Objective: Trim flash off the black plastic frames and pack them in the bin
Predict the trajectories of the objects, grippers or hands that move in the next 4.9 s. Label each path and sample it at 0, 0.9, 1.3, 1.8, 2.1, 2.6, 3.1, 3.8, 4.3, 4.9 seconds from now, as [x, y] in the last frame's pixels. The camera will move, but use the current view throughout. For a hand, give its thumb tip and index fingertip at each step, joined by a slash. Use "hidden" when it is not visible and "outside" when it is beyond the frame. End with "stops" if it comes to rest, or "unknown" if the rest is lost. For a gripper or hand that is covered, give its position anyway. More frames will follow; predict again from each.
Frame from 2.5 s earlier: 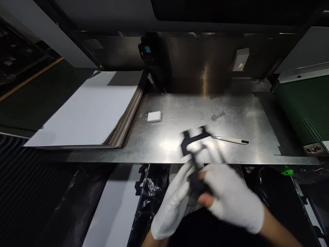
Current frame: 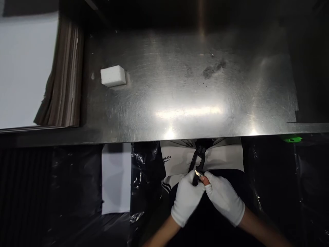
black plastic frame: [198, 163] [200, 166] [204, 167] [190, 169] [188, 168] [186, 169] [186, 170] [185, 171] [144, 180] [200, 115]
white-handled trimming knife: [203, 178] [207, 177] [217, 181] [214, 191] [209, 188] [208, 187] [208, 186] [214, 182] [258, 161] [226, 131]
left hand: [203, 182]/[203, 182] [208, 180]/[208, 181] [209, 187]/[203, 187] [211, 191]/[201, 181] [204, 186]/[197, 179] [202, 184]/[195, 182] [202, 185]/[194, 186] [202, 180]/[194, 183] [137, 181]/[163, 198] [199, 104]/[204, 134]
right hand: [203, 176]/[200, 182] [208, 176]/[206, 182] [216, 181]/[220, 193] [213, 191]/[215, 201] [208, 188]/[212, 196] [207, 185]/[211, 196] [208, 186]/[211, 195] [213, 180]/[216, 193] [258, 162]/[253, 172] [230, 134]/[221, 125]

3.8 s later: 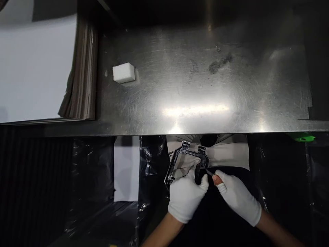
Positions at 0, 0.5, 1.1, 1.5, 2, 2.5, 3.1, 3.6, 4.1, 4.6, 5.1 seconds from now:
black plastic frame: [187, 165] [146, 166] [198, 109] [203, 110] [199, 109] [183, 135] [199, 145] [207, 147] [205, 145] [210, 150] [211, 148]
white-handled trimming knife: [214, 176] [258, 157] [227, 126] [218, 125] [231, 116] [265, 108] stops
left hand: [202, 174]/[195, 176] [139, 165]/[163, 185] [197, 98]/[201, 127] [202, 98]/[206, 129] [197, 98]/[201, 129] [151, 126]/[160, 159] [177, 137]/[179, 169] [188, 136]/[186, 171] [187, 138]/[188, 171] [197, 143]/[196, 182] [196, 143]/[197, 183]
right hand: [212, 175]/[215, 187] [257, 158]/[252, 168] [230, 130]/[222, 121] [216, 126]/[213, 120] [232, 117]/[231, 116] [236, 121]/[204, 113] [240, 129]/[210, 137] [245, 123]/[233, 125] [236, 128]/[227, 124] [241, 132]/[227, 134] [245, 127]/[232, 125]

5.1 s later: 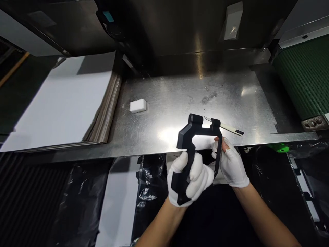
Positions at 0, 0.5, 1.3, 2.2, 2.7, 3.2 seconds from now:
black plastic frame: [198, 156] [202, 154] [206, 158] [206, 155] [199, 154] [198, 153]
left hand: [186, 149]/[188, 180] [194, 150]/[198, 179] [179, 150]/[191, 174] [187, 146]/[190, 170] [179, 146]/[185, 168] [180, 145]/[194, 164]
right hand: [221, 140]/[214, 140] [222, 151]/[219, 149] [230, 163]/[225, 166] [218, 162]/[217, 167] [225, 150]/[219, 157] [225, 151]/[219, 156]

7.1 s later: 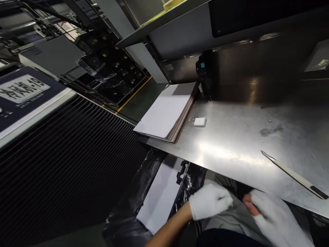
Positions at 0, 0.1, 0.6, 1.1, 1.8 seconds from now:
white paper sheet: [166, 110] [166, 110] [166, 110] [163, 104] [163, 103]
left hand: [230, 199]/[226, 209] [203, 174]/[205, 185] [168, 125]/[163, 131] [171, 127]/[163, 129] [170, 129]/[163, 127]

